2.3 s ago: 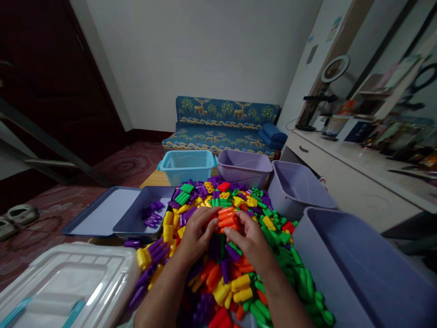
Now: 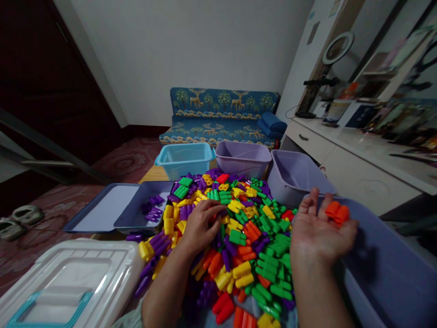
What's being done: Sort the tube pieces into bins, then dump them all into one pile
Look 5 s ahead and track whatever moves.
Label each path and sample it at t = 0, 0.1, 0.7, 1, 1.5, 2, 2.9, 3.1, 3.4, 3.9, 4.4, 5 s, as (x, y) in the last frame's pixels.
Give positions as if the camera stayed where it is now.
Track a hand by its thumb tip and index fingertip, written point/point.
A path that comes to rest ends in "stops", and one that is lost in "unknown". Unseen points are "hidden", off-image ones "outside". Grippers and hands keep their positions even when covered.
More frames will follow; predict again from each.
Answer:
yellow tube pieces: hidden hidden hidden hidden (242, 211) (234, 220) (239, 216) (238, 213) (238, 210) (235, 215) (300, 176) hidden
left hand: (219, 218)/(229, 209) (218, 218)/(229, 209) (218, 217)/(229, 209) (218, 217)/(227, 207) (189, 206)/(198, 200) (181, 210)/(190, 199) (213, 208)/(212, 201) (214, 210)/(214, 203) (215, 210)/(216, 202) (221, 218)/(225, 212) (222, 218)/(226, 215) (222, 219)/(225, 217)
right hand: (356, 220)/(340, 210) (355, 219)/(340, 209) (299, 198)/(300, 190) (236, 216)/(227, 201) (241, 213)/(239, 210) (233, 222)/(234, 215) (235, 216)/(236, 209) (236, 207)/(233, 210) (240, 204)/(235, 201) (230, 213)/(228, 211) (306, 175)/(306, 171) (244, 211)/(244, 209)

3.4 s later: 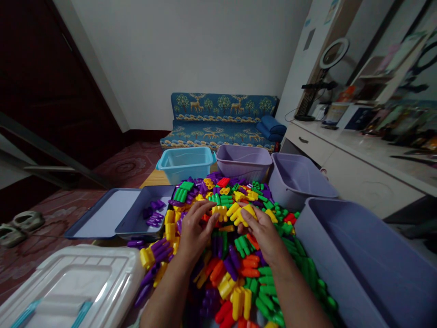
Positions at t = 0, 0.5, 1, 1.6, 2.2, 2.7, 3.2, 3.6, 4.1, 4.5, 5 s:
yellow tube pieces: (240, 214) (237, 219) (301, 179) hidden hidden hidden hidden hidden hidden hidden hidden
green tube pieces: hidden hidden hidden hidden hidden (246, 224) (246, 221) (235, 221) (237, 217) (232, 216) (229, 217)
left hand: (216, 215)/(218, 206) (223, 223)/(227, 217) (224, 223)/(227, 220) (224, 224)/(227, 221) (223, 230)/(225, 229) (222, 259)/(230, 236) (219, 231)/(222, 231) (217, 211)/(224, 211) (220, 217)/(216, 205) (222, 223)/(220, 202) (224, 222)/(225, 212)
right hand: (242, 209)/(237, 205) (232, 218)/(230, 216) (307, 179)/(308, 174) (246, 216)/(246, 213) (245, 238)/(243, 231) (248, 228)/(244, 218) (250, 223)/(246, 214) (232, 226)/(229, 217) (230, 217)/(228, 211) (226, 221)/(227, 203) (224, 222)/(224, 209)

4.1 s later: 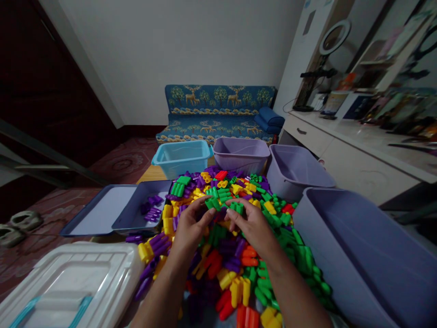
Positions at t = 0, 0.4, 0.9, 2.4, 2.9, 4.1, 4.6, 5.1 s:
left hand: (218, 209)/(213, 198) (219, 216)/(217, 195) (222, 215)/(223, 204) (219, 218)/(217, 206) (208, 219)/(212, 208) (209, 221)/(214, 215) (209, 221)/(214, 214) (213, 223)/(215, 216)
right hand: (228, 210)/(226, 204) (224, 214)/(224, 196) (222, 215)/(222, 202) (224, 215)/(225, 206) (224, 202)/(222, 195) (195, 142)/(194, 142) (202, 174)/(202, 171) (229, 217)/(230, 207)

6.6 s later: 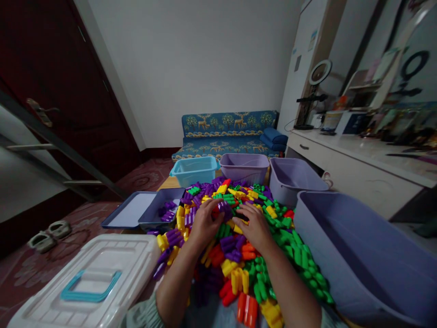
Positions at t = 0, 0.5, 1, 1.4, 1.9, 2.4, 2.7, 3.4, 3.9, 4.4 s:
left hand: (222, 213)/(224, 201) (223, 217)/(227, 208) (196, 206)/(201, 203) (184, 215)/(182, 210) (183, 216)/(185, 204) (184, 215)/(188, 206) (186, 218)/(193, 207) (191, 221)/(194, 209) (192, 223)/(194, 214) (196, 206)/(198, 201)
right hand: (235, 217)/(235, 211) (237, 233)/(237, 219) (246, 215)/(244, 207) (244, 218)/(244, 208) stops

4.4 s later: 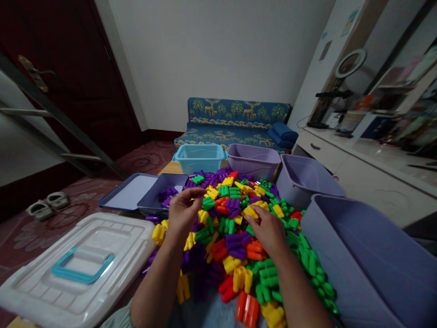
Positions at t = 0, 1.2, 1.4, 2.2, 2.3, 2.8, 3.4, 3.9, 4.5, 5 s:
yellow tube pieces: (251, 212) (250, 212) (250, 210) (233, 208) (235, 211) (232, 206) (252, 187) (243, 196) (241, 210) (307, 170)
left hand: (201, 197)/(203, 192) (195, 206)/(200, 201) (219, 210)/(221, 208) (237, 211)/(235, 200) (234, 209)/(234, 205) (237, 204)/(231, 200) (267, 182)/(255, 181) (248, 187)/(242, 184) (236, 203)/(238, 202) (232, 203)/(235, 201)
right hand: (249, 215)/(249, 207) (251, 215)/(248, 211) (251, 211)/(249, 209) (238, 208)/(232, 198) (244, 207)/(239, 195) (274, 188)/(281, 181) (276, 190)/(283, 182) (261, 189)/(259, 184) (234, 205)/(233, 207) (309, 165)/(309, 167)

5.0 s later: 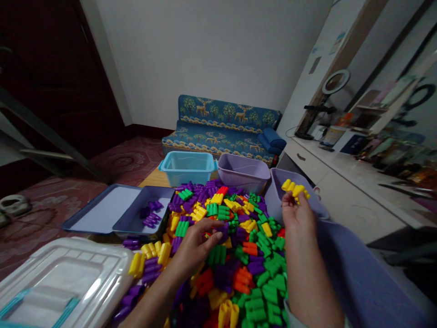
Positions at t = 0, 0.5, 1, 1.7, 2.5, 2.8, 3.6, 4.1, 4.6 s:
yellow tube pieces: (295, 190) (288, 194) (282, 198) stops
left hand: (222, 233)/(225, 227) (215, 236)/(219, 231) (230, 185)/(235, 174) (222, 183)/(232, 176) (222, 183)/(233, 174) (223, 184)/(233, 172) (203, 177)/(206, 172) (203, 184)/(206, 178) (201, 174)/(206, 173)
right hand: (298, 189)/(299, 191) (295, 198)/(296, 195) (248, 180)/(248, 173) (246, 186)/(246, 179) (245, 184)/(247, 176) (245, 178)/(245, 177) stops

